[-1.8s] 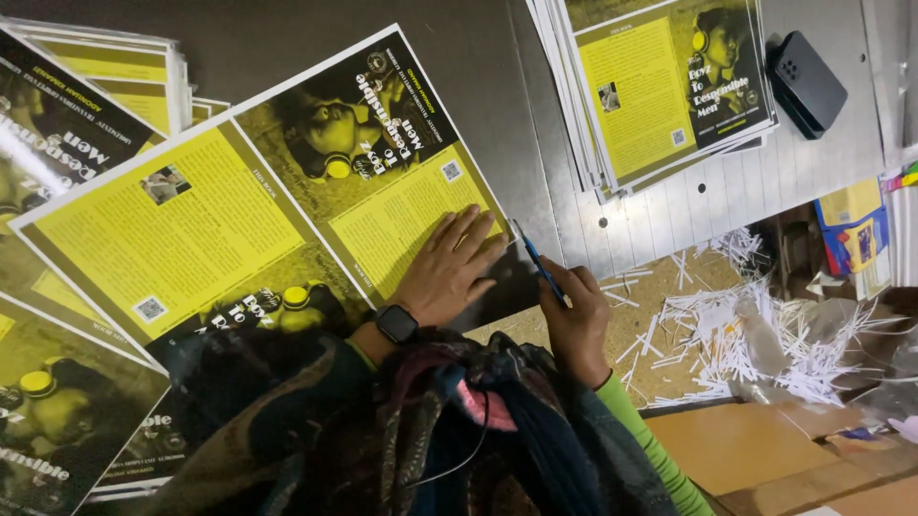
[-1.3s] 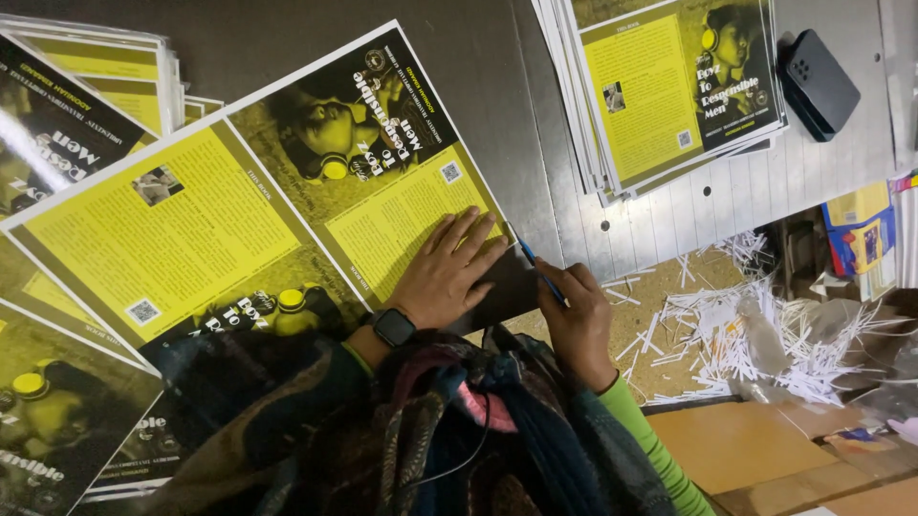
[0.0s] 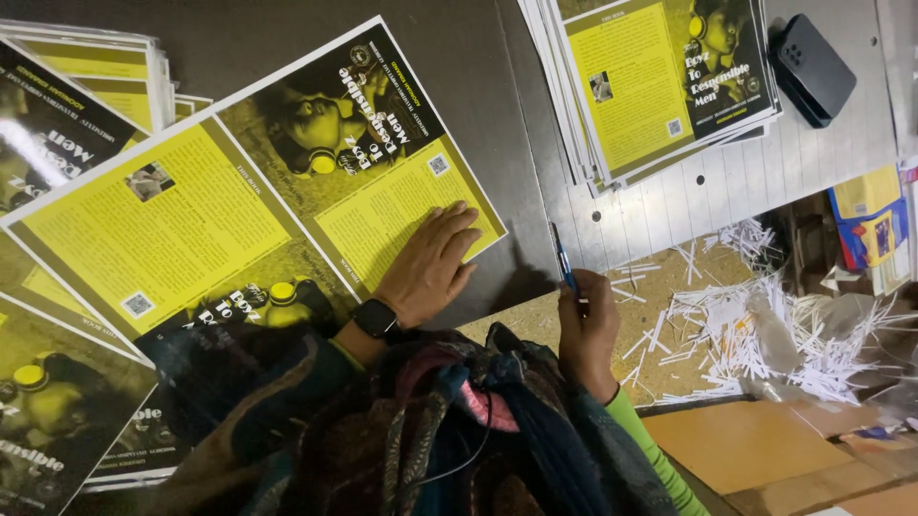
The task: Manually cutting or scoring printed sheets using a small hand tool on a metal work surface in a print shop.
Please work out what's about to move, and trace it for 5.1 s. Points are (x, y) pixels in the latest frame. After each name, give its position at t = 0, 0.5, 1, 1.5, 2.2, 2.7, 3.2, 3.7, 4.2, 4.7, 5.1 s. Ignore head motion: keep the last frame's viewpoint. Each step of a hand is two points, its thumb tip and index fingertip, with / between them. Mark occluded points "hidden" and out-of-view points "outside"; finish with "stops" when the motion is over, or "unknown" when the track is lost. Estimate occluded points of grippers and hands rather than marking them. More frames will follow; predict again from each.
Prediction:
yellow and black printed book cover sheet: (284, 215) (287, 220) (286, 216) (283, 215) (285, 214) (284, 214) (289, 221) (294, 242) (265, 299) (258, 303) (258, 309)
blue utility knife: (564, 264) (553, 245) (543, 249) (523, 223) (530, 217) (530, 214) (585, 213) (542, 226) (586, 225) (570, 232) (573, 235)
left hand: (476, 262)/(480, 231) (450, 252)/(469, 227) (463, 260)/(484, 242) (463, 257)/(484, 240) (462, 256)/(482, 243) (461, 257)/(481, 243) (383, 196)/(381, 141) (262, 135)/(242, 111) (191, 191)/(187, 187) (181, 206)/(173, 201) (185, 212)/(173, 209)
right hand: (566, 287)/(574, 271) (524, 250)/(536, 243) (572, 252)/(563, 246) (542, 203)/(536, 211) (549, 194)/(541, 207) (550, 191)/(544, 204) (579, 219)/(581, 204) (527, 241)/(526, 238) (540, 226)/(544, 231) (522, 235)/(525, 232) (526, 239)/(527, 241)

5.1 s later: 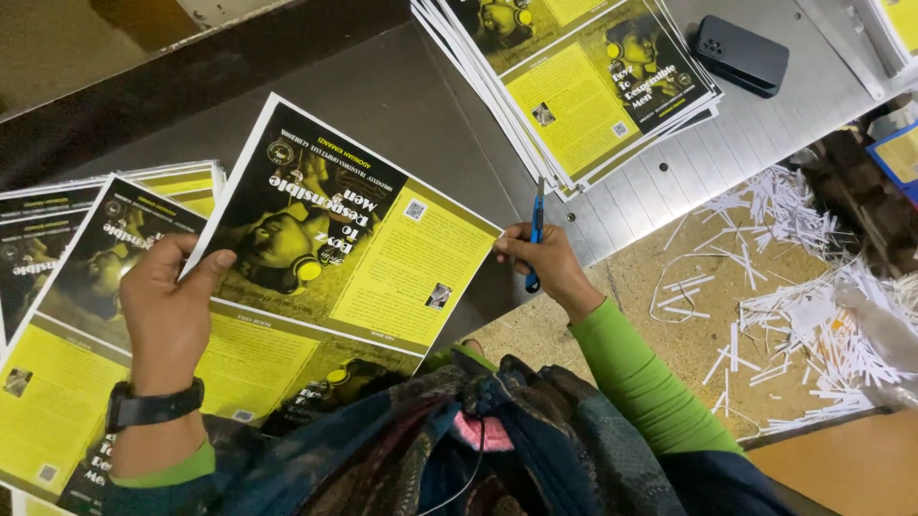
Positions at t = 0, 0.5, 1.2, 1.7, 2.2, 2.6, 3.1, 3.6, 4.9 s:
yellow and black printed book cover sheet: (284, 320) (280, 318) (296, 272) (287, 233) (299, 227) (321, 233) (322, 236) (328, 233) (332, 235)
blue utility knife: (538, 229) (539, 231) (608, 271) (659, 263) (638, 273) (584, 262) (486, 215) (401, 127) (371, 100)
left hand: (230, 257)/(222, 255) (226, 256)/(220, 255) (154, 230)/(142, 235) (145, 230)/(135, 245) (174, 240)/(168, 249) (231, 258)/(169, 246) (379, 199)/(361, 149) (376, 157)/(353, 96) (366, 151)/(356, 90)
right hand: (499, 242)/(500, 244) (505, 242)/(502, 244) (575, 289)/(573, 290) (616, 281)/(631, 243) (617, 289)/(618, 249) (583, 288)/(587, 265) (488, 235)/(493, 215) (412, 152)/(406, 123) (379, 122)/(367, 97)

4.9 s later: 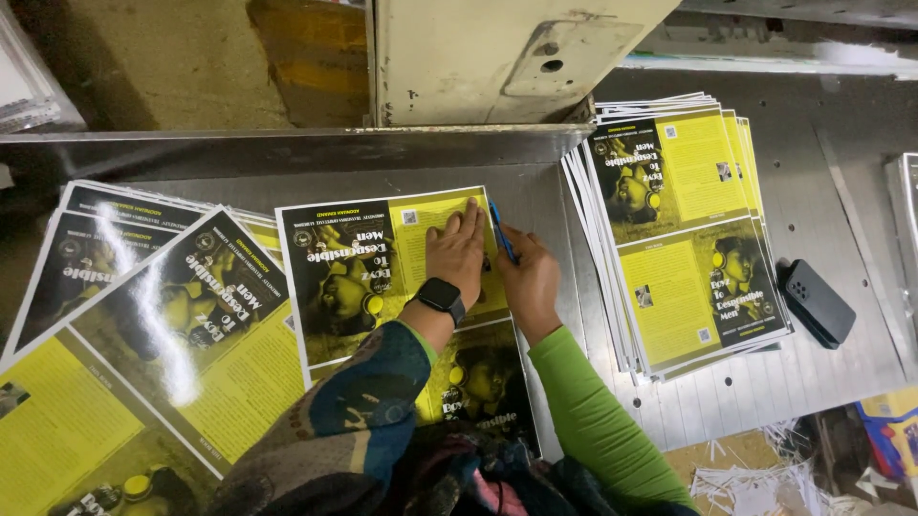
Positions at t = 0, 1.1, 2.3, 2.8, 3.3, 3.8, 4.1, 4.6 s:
blue utility knife: (501, 232) (509, 273) (529, 359) (534, 395) (542, 434) (552, 470) (556, 491) (567, 507)
left hand: (465, 264)/(484, 209) (467, 264)/(483, 212) (481, 297)/(480, 212) (479, 296)/(482, 208) (477, 294)/(480, 208) (478, 289)/(484, 206) stops
right hand: (498, 253)/(498, 228) (516, 302)/(513, 277) (537, 388)/(531, 361) (540, 426)/(539, 395) (543, 468)/(545, 440) (561, 505)/(553, 479) outside/(557, 509) outside

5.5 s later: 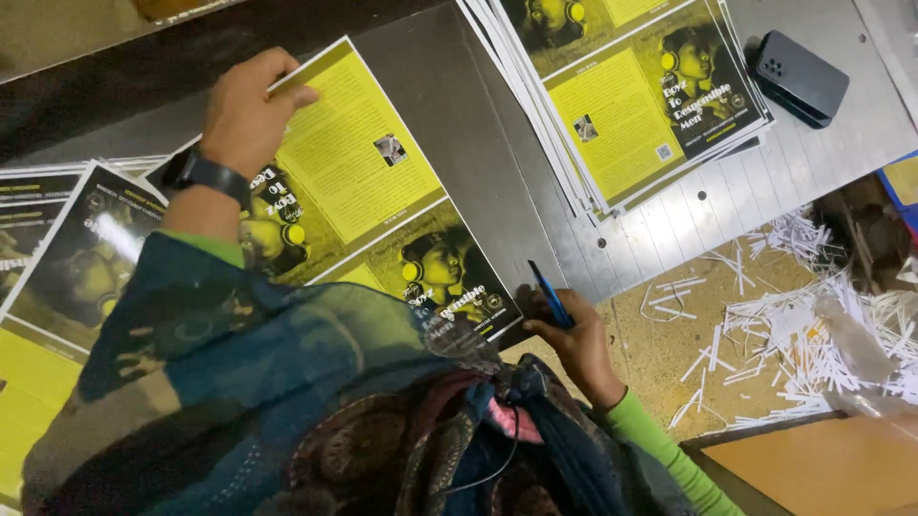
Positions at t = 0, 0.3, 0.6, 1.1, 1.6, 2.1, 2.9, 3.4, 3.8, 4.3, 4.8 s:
yellow and black printed book cover sheet: (330, 269) (323, 274) (318, 264) (364, 306) (371, 338) (395, 395) (427, 453) (396, 464) (457, 451) (480, 432) (444, 385)
blue utility knife: (551, 297) (532, 287) (533, 253) (564, 274) (583, 273) (578, 253) (604, 204) (684, 282) (706, 315) (651, 311) (671, 350)
left hand: (311, 92)/(296, 93) (259, 88)/(238, 98) (262, 91)/(245, 100) (249, 106)/(267, 97) (199, 109)/(232, 93) (308, 200)/(350, 169) (449, 266)/(458, 239) (411, 273)/(409, 232) (495, 278)/(496, 244) (524, 251)/(525, 219) (337, 190)/(345, 154)
right hand: (525, 325)/(537, 303) (513, 312)/(517, 302) (509, 282)/(514, 270) (543, 307)/(544, 294) (552, 300)/(556, 292) (530, 306)/(540, 259) (524, 252)/(540, 234) (635, 308)/(639, 293) (651, 341)/(678, 296) (605, 339)/(611, 324) (646, 370)/(640, 366)

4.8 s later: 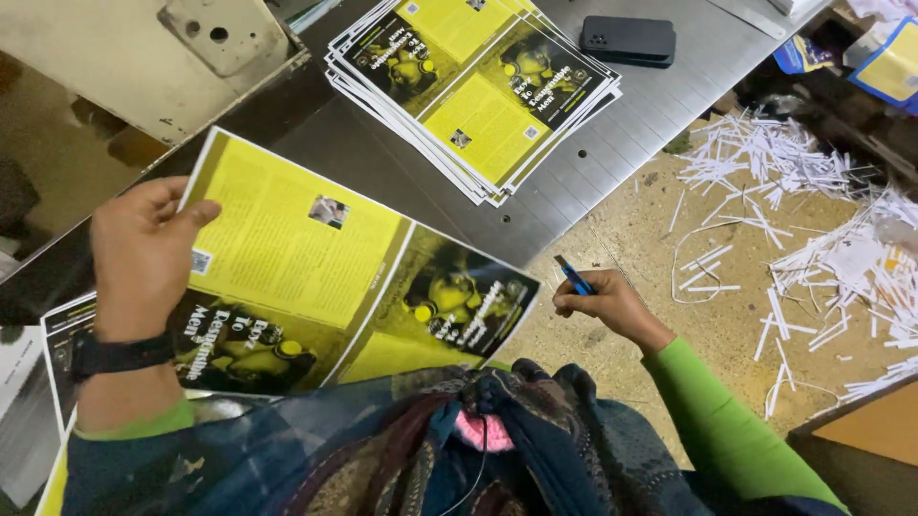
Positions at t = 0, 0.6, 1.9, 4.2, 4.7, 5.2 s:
yellow and black printed book cover sheet: (351, 341) (299, 306) (299, 317) hidden (307, 316) (302, 307)
blue utility knife: (574, 278) (658, 264) (511, 242) (470, 242) (479, 252) (473, 267)
left hand: (212, 210)/(211, 187) (101, 312)/(94, 304) (184, 370)/(139, 369) unknown
right hand: (559, 302)/(555, 301) (638, 286)/(661, 265) (523, 263)/(521, 253) (477, 258)/(476, 255) (485, 269)/(491, 264) (479, 283)/(485, 281)

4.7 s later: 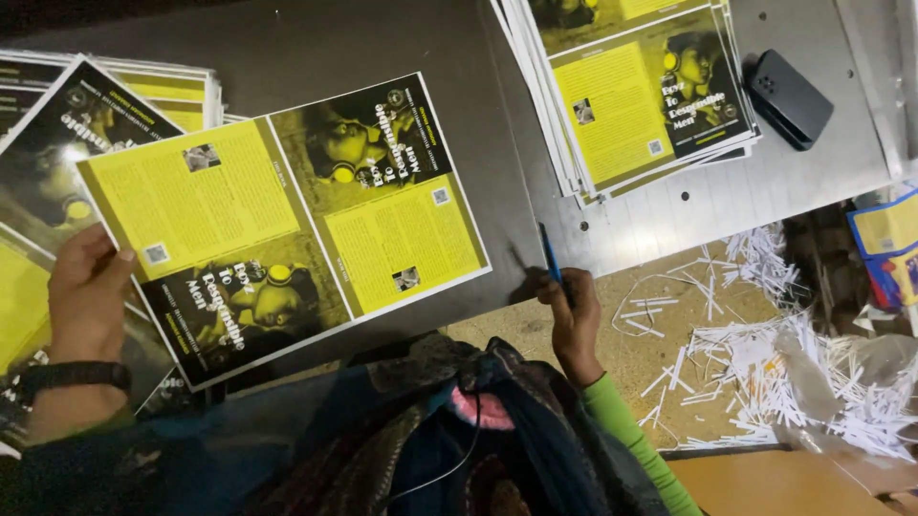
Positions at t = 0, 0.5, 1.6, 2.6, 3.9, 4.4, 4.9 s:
yellow and black printed book cover sheet: (310, 219) (316, 213) (354, 190) (350, 173) (418, 204) (432, 234) (438, 251)
blue utility knife: (552, 259) (545, 277) (545, 285) (559, 285) (595, 261) (598, 220) (603, 240)
left hand: (131, 248)/(112, 225) (140, 248)/(118, 226) (137, 242)/(117, 222) (146, 244)/(114, 216) (200, 266)/(175, 232) (219, 277)/(200, 239) (234, 276)/(219, 235)
right hand: (553, 282)/(556, 277) (547, 299)/(550, 297) (543, 305)/(550, 295) (556, 300)/(554, 282) (566, 276)/(570, 252) (575, 236)/(578, 221) (576, 260)/(582, 259)

